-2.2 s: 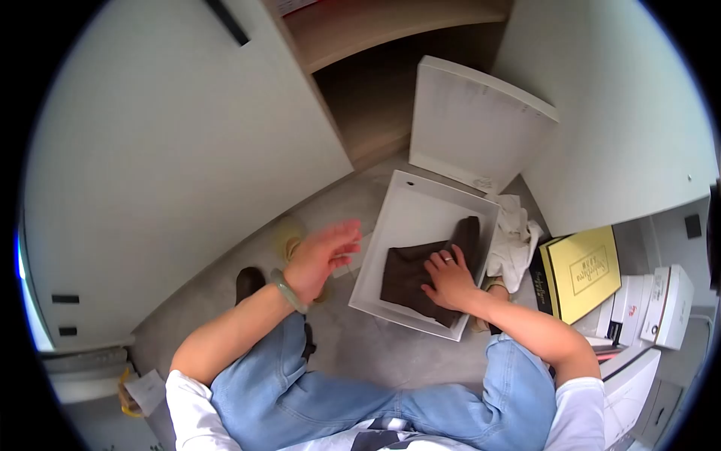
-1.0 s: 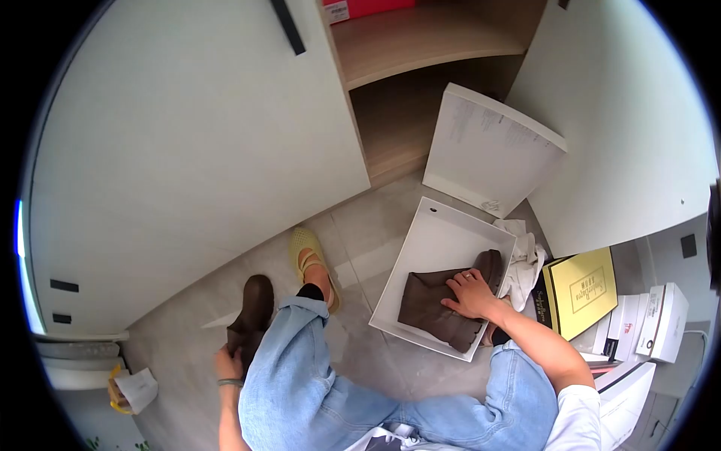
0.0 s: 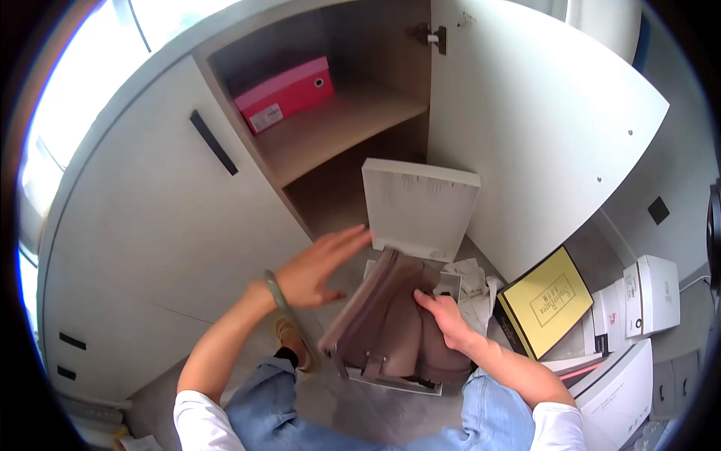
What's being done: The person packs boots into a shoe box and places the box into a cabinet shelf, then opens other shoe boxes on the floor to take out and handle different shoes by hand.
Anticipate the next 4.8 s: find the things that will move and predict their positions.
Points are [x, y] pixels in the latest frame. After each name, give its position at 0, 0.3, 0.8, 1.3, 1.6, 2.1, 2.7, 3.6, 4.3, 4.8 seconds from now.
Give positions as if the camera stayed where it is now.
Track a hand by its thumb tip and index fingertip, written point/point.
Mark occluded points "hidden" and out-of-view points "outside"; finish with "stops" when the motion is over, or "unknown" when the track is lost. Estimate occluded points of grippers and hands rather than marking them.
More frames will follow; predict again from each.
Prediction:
brown leather boot: [392, 321] [394, 334] [417, 234] [423, 305] [414, 292] [403, 309] [397, 257] [391, 332] [372, 298] [386, 337]
left hand: [356, 272]/[369, 235] [368, 293]/[380, 284] [398, 249]/[390, 228] [358, 301]/[382, 299] [365, 285]/[365, 253] [393, 281]/[395, 269] [369, 256]/[375, 245] [366, 310]/[359, 286] [358, 320]/[355, 281] [365, 356]/[392, 393]
right hand: [418, 291]/[407, 300] [398, 296]/[390, 314] [386, 320]/[385, 295] [435, 273]/[428, 264] [450, 274]/[437, 265] [433, 308]/[416, 292] [434, 255]/[437, 248] [426, 340]/[406, 325] [433, 308]/[413, 322] [424, 310]/[412, 313]

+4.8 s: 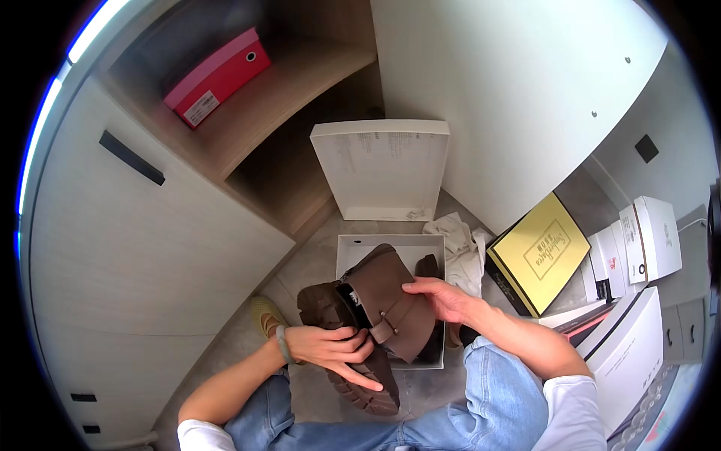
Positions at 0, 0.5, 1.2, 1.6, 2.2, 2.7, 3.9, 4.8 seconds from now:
brown leather boot: [370, 321] [374, 337] [369, 311] [367, 328] [345, 356] [325, 343] [331, 343] [332, 341]
left hand: [350, 348]/[386, 386] [357, 352]/[387, 369] [361, 343]/[336, 261] [359, 361]/[340, 280] [335, 368]/[329, 327] [314, 342]/[294, 310] unknown
right hand: [406, 283]/[395, 286] [402, 285]/[396, 276] [388, 352]/[377, 325] [382, 363]/[368, 334] [364, 370]/[355, 323] [384, 358]/[384, 339] stops

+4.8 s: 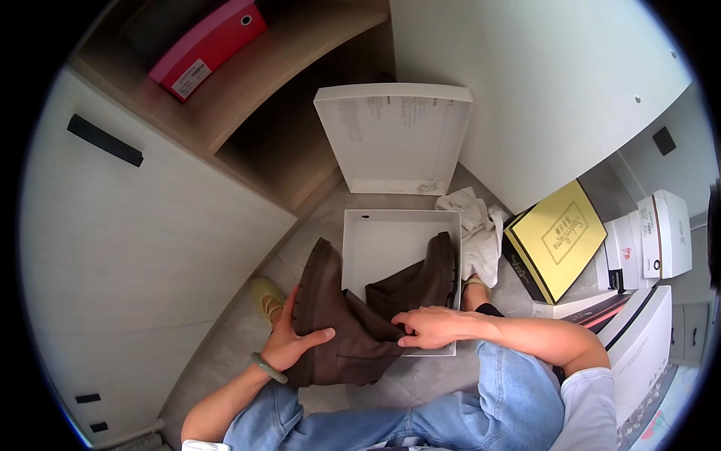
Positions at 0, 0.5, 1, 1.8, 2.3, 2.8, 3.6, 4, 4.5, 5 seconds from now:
brown leather boot: [340, 329] [346, 333] [351, 333] [355, 338] [388, 340] [392, 284] [398, 264] [398, 263] [397, 265] [386, 264]
left hand: [330, 333]/[300, 290] [332, 333]/[319, 304] [338, 339]/[319, 301] [342, 335]/[333, 307] [388, 350]/[459, 354] [363, 298]/[379, 337] [387, 286]/[401, 254] [364, 253]/[382, 219] [362, 255]/[373, 219] [354, 236]/[357, 209]
right hand: [400, 343]/[397, 321] [390, 299]/[399, 320] [391, 304]/[400, 321] [393, 294]/[394, 314] [422, 250]/[409, 268] [428, 257]/[420, 258] [413, 256]/[424, 251] [416, 272]/[435, 229] [422, 277]/[405, 250] [403, 286]/[396, 255]

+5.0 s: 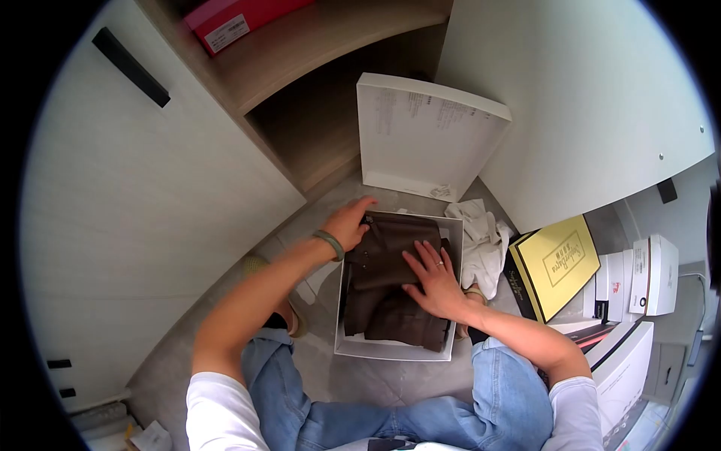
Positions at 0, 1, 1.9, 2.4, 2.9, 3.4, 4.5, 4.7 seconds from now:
small white desiccant packet: hidden hidden hidden hidden [386, 288] [370, 329] [375, 323] [375, 323]
small white desiccant packet: hidden hidden hidden hidden [411, 291] [408, 289] [392, 326] [392, 326]
left hand: [367, 229]/[374, 202] [385, 286]/[390, 250] [358, 311]/[363, 295] [360, 310]/[365, 296] [384, 298]/[388, 277] [384, 321]/[384, 307] [347, 337]/[344, 333] [346, 339]/[341, 334]
right hand: [410, 286]/[408, 254] [465, 215]/[464, 210] [445, 207]/[429, 198] [444, 197]/[441, 190] [389, 290]/[387, 285] [397, 292]/[392, 282] [414, 268]/[411, 250] [457, 163]/[462, 129]

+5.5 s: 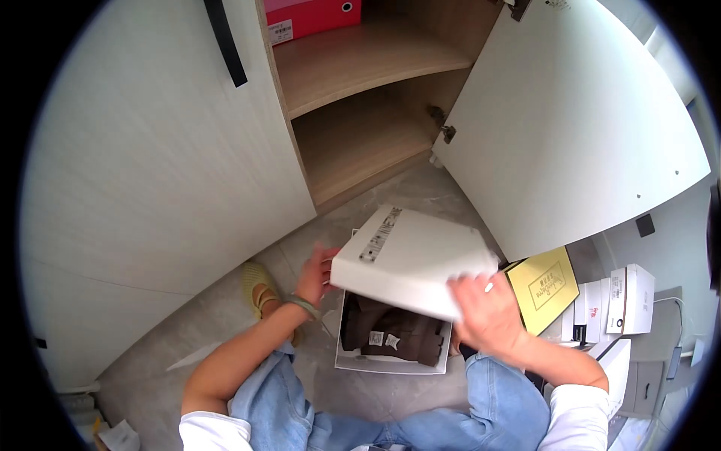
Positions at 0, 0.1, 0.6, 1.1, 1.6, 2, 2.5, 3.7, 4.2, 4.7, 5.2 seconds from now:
white shoe box base: [397, 316] [397, 316] [397, 316] [397, 316] [397, 316] [428, 301] [410, 293] [452, 254] [524, 203] [389, 54] outside
white CHARM NINETY-NINE box lid: [415, 262] [414, 286] [402, 302] [398, 305] [395, 304] [396, 305] [390, 291] [429, 245] [513, 190] [484, 46] outside
left hand: [337, 254]/[346, 257] [323, 245]/[335, 258] [349, 320]/[347, 317] [350, 332]/[344, 323] [349, 335]/[346, 314] [362, 336]/[362, 317] [332, 274]/[354, 286] [368, 297]/[337, 233] [395, 234]/[398, 203] [358, 97]/[313, 87] [380, 356]/[388, 325]
right hand: [465, 310]/[458, 285] [449, 352]/[443, 338] [448, 335]/[462, 301] [436, 327]/[442, 325] [437, 328]/[436, 331] [442, 322]/[437, 327] [436, 319]/[431, 324] [487, 270]/[476, 265] [593, 298]/[557, 262] [588, 145]/[527, 129] outside

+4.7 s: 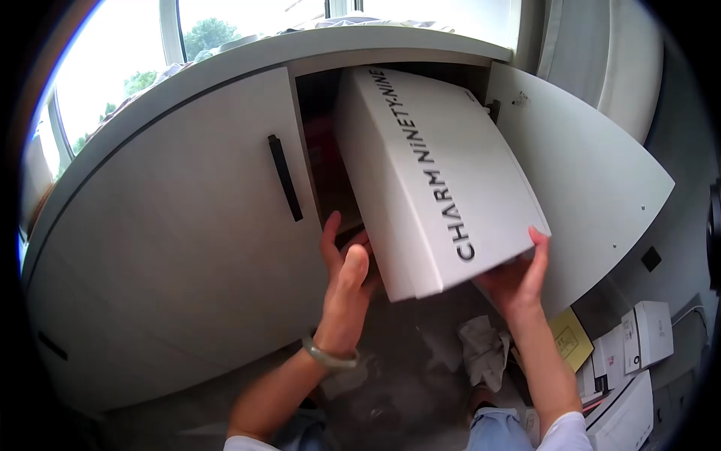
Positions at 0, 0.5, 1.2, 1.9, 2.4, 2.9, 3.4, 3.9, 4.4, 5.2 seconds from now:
white shoe box base: [389, 197] [343, 102] stops
white CHARM NINETY-NINE box lid: [448, 180] [341, 85] [341, 85] [341, 85] [341, 85] [341, 85] [341, 85] [341, 85] [341, 85] hidden
white shoe box with black Chinese calligraphy: [623, 417] [623, 417] [623, 417] [610, 436] [603, 437] [595, 435] [582, 421] [584, 383] [461, 336] [395, 380]
left hand: [366, 248]/[343, 226] [393, 406]/[400, 386] [422, 431]/[417, 435] [425, 441]/[432, 429] [419, 444]/[427, 437] [455, 436]/[456, 423] [545, 380]/[534, 374] [542, 321]/[545, 319] [369, 290]/[392, 285] [324, 354]/[342, 370]
right hand: [536, 228]/[498, 226] [342, 117]/[349, 120] [601, 327]/[591, 315] outside outside [642, 435]/[635, 427] [631, 438]/[621, 430] [630, 410]/[620, 393] [546, 361]/[541, 345] [449, 378]/[449, 391]

